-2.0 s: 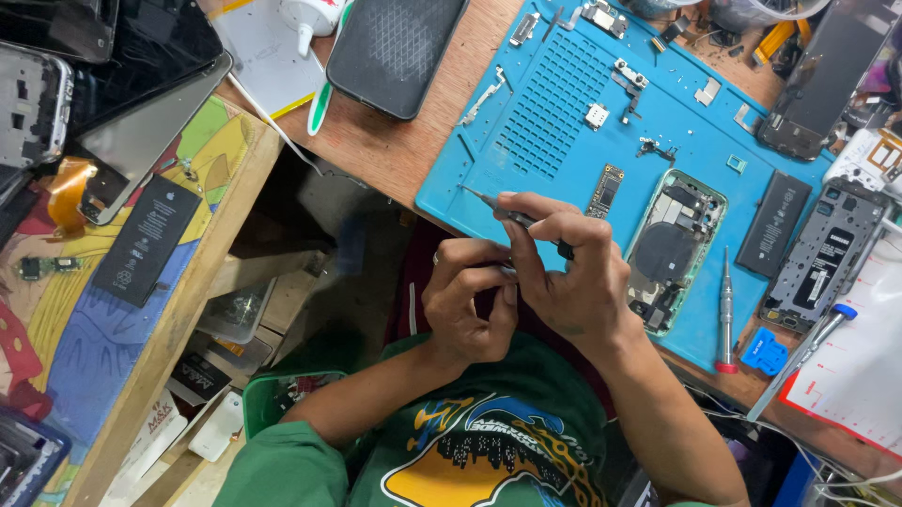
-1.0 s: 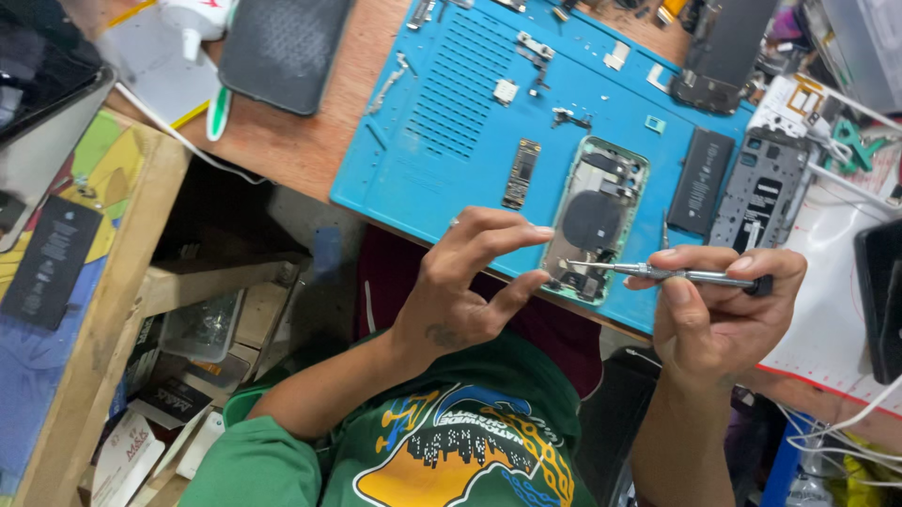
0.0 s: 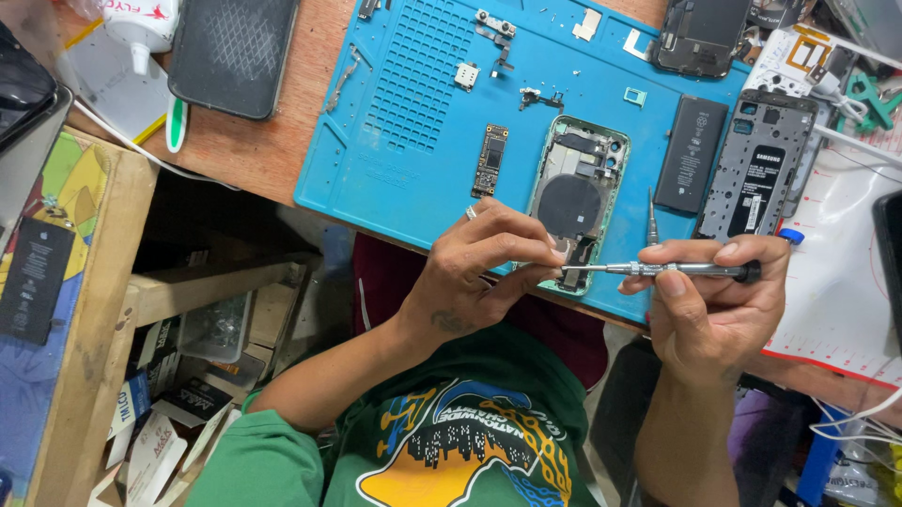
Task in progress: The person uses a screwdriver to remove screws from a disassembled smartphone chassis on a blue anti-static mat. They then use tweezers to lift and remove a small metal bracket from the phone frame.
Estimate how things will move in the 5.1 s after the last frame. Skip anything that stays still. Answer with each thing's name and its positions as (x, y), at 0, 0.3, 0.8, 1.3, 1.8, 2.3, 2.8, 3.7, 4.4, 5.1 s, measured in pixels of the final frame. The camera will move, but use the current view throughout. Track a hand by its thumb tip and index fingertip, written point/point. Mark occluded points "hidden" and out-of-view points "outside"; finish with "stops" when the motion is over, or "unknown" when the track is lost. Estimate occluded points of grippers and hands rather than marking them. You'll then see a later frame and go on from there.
silver screwdriver with black cap: (660, 269) (674, 288) (670, 298) (667, 301) (670, 304) (654, 331) (642, 324) (634, 321) stops
left hand: (554, 277)/(558, 259) (554, 281)/(551, 262) (552, 281)/(549, 263) (550, 282)/(547, 267) (554, 288)/(552, 259) (547, 294)/(556, 275) (553, 304)/(564, 282) stops
right hand: (676, 271)/(724, 254) (678, 286)/(747, 273) (660, 296)/(735, 298) (655, 299)/(730, 304) (664, 301)/(740, 302) (639, 332)/(705, 326) (625, 324)/(677, 316) (612, 323)/(658, 310) (613, 313)/(637, 290) (604, 313)/(630, 286)

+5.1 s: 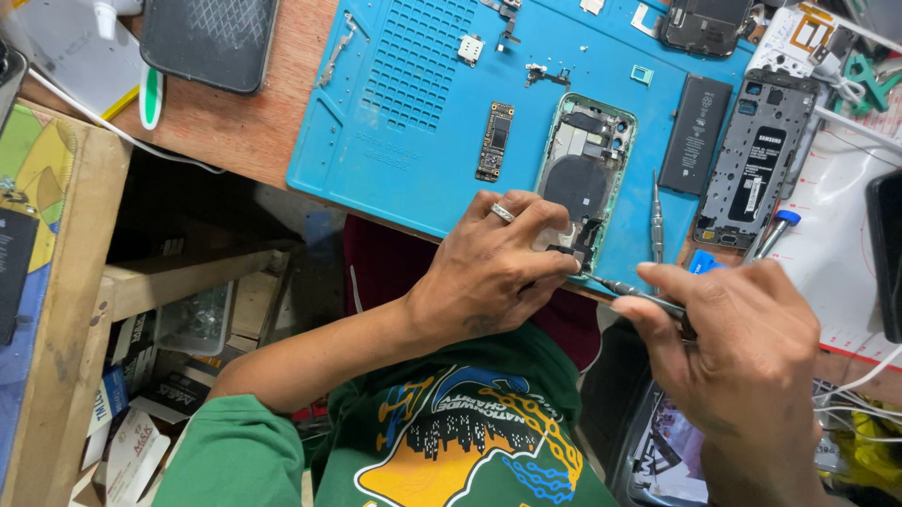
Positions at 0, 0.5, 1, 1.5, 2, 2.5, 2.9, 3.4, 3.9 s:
silver screwdriver with black cap: (654, 300) (649, 293) (653, 299) (707, 315) (691, 300) (683, 287) (658, 276) (641, 247) (644, 235)
left hand: (555, 286)/(570, 266) (555, 284)/(570, 264) (554, 284)/(568, 269) (555, 285)/(567, 269) (557, 281)/(590, 263) (558, 282)/(583, 266) (558, 281)/(581, 265) (558, 281)/(583, 265) (561, 286)/(565, 252)
right hand: (621, 298)/(651, 269) (629, 297)/(662, 260) (617, 286)/(644, 267) (685, 301)/(743, 310) (681, 298)/(723, 300) (667, 288)/(709, 294) (640, 288)/(661, 292) (635, 274)/(632, 254) (620, 271)/(635, 231)

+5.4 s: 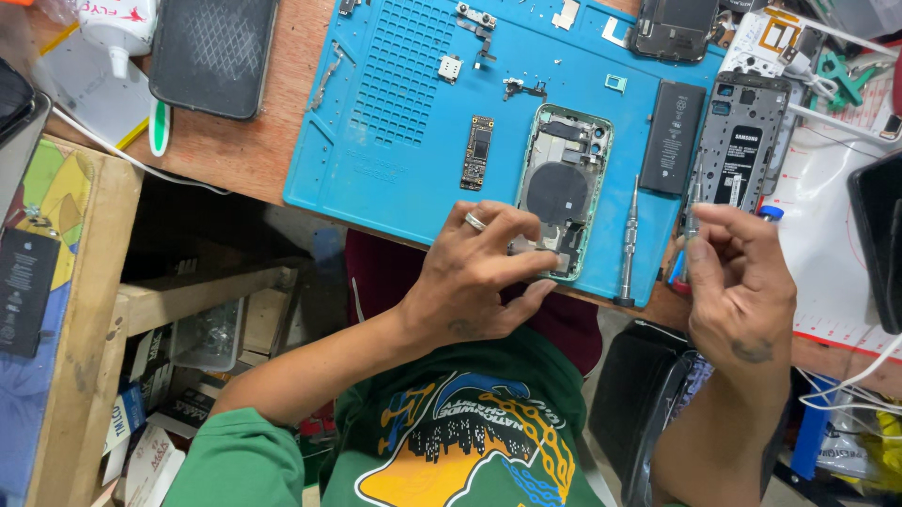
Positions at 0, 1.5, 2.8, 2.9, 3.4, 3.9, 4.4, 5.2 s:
silver screwdriver with red cap: (691, 225) (754, 269) (670, 261) (667, 262) (658, 264) (642, 268) (637, 270) (646, 275)
left hand: (544, 289)/(549, 265) (542, 289)/(560, 269) (481, 264)/(510, 246) (482, 262)/(511, 242) (492, 275)/(522, 246) (491, 270)/(521, 226) (507, 279)/(521, 243) (528, 290)/(526, 256)
right hand: (692, 243)/(702, 219) (740, 286)/(746, 254) (675, 263)/(740, 247) (669, 262)/(734, 246) (663, 260)/(727, 247) (645, 264)/(708, 243) stops

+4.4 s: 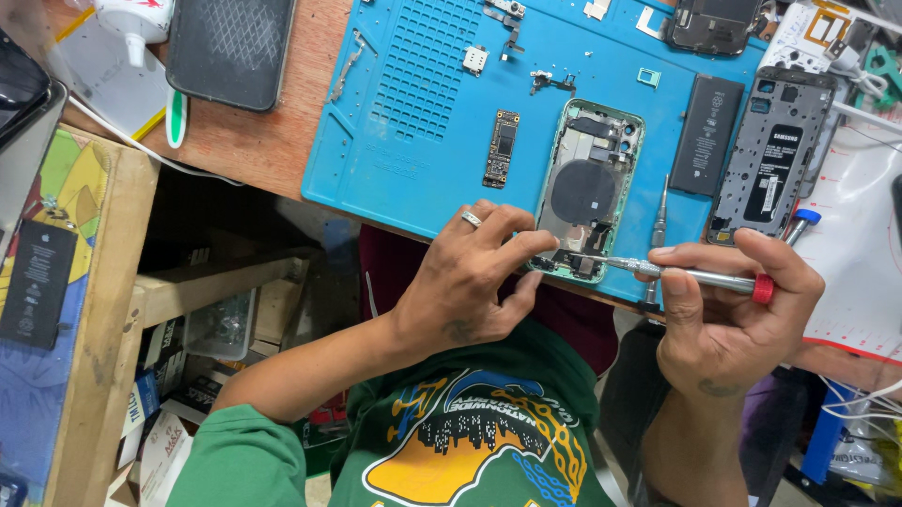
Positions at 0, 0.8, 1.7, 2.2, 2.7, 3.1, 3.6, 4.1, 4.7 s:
silver screwdriver with black cap: (657, 241) (657, 241) (657, 241) (657, 241) (657, 241) (657, 241) (657, 241) (665, 257) (732, 249)
silver screwdriver with red cap: (668, 272) (680, 279) (663, 283) (741, 266) (712, 265) (693, 257) (684, 263) stops
left hand: (530, 276)/(547, 240) (552, 289)/(551, 254) (554, 291)/(561, 242) (552, 264)/(540, 240) (554, 261)/(541, 241) (551, 257)/(541, 243) (549, 255)/(540, 243) (562, 287)/(564, 241) (567, 284)/(572, 251)
right hand: (675, 267)/(741, 249) (677, 271)/(747, 250) (688, 271)/(764, 255) (737, 267)/(803, 263) (703, 264)/(710, 259) (676, 271)/(676, 245) (668, 320)/(637, 285) (663, 334)/(665, 310) (757, 254)/(798, 239)

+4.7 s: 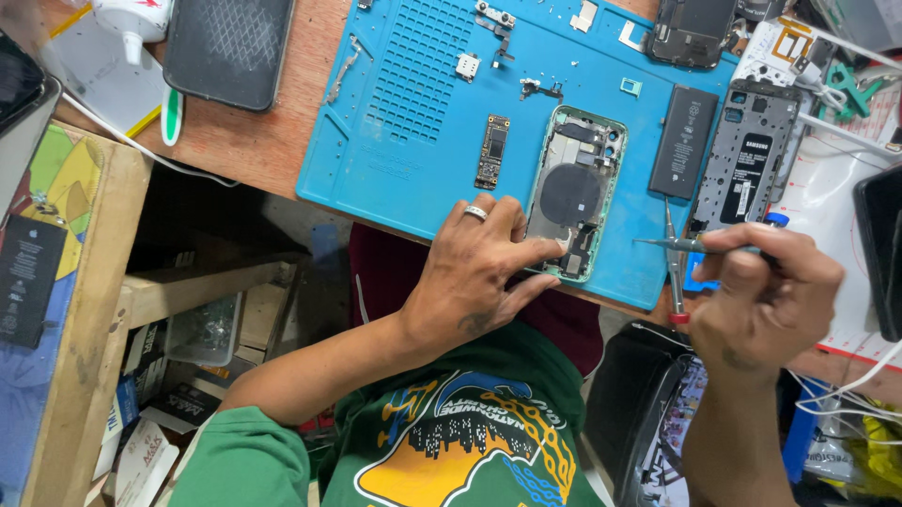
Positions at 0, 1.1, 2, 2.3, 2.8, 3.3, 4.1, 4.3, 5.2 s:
silver screwdriver with black cap: (705, 248) (404, 122) (602, 198) (668, 239) (667, 248) (666, 250) (662, 253) (660, 252) (675, 287)
left hand: (554, 283)/(558, 250) (414, 236)/(400, 230) (467, 234)/(446, 211) (556, 244)/(534, 204) (555, 239)/(549, 221) (542, 239)/(540, 228) (542, 243)/(541, 234) (544, 244)/(540, 233) (529, 246)/(553, 224)
right hand: (727, 252)/(762, 238) (369, 133)/(405, 81) (569, 204)/(675, 175) (643, 242)/(749, 237) (646, 248)/(745, 247) (640, 252)/(745, 239) (630, 248)/(738, 237) (627, 246)/(736, 235) (638, 281)/(751, 272)

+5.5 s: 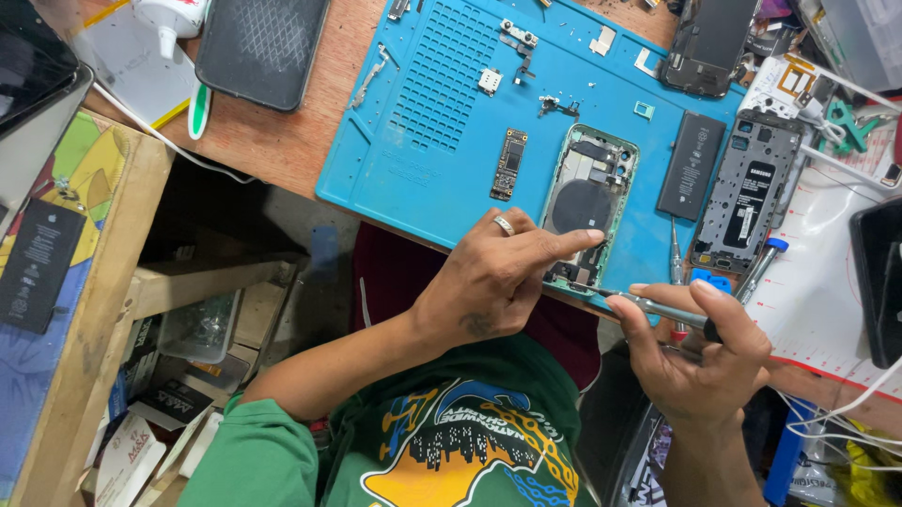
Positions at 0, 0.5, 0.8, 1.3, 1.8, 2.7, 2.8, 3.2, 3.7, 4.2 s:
silver screwdriver with black cap: (651, 307) (648, 305) (646, 303) (627, 296) (630, 306) (632, 305) stops
right hand: (621, 308)/(708, 285) (613, 303)/(699, 285) (611, 300)/(695, 285) (616, 305)/(662, 266) (593, 287)/(619, 264) (608, 285)/(618, 268) (604, 288)/(619, 263) (620, 285)/(631, 262) (599, 297)/(628, 282) (597, 297)/(631, 280)

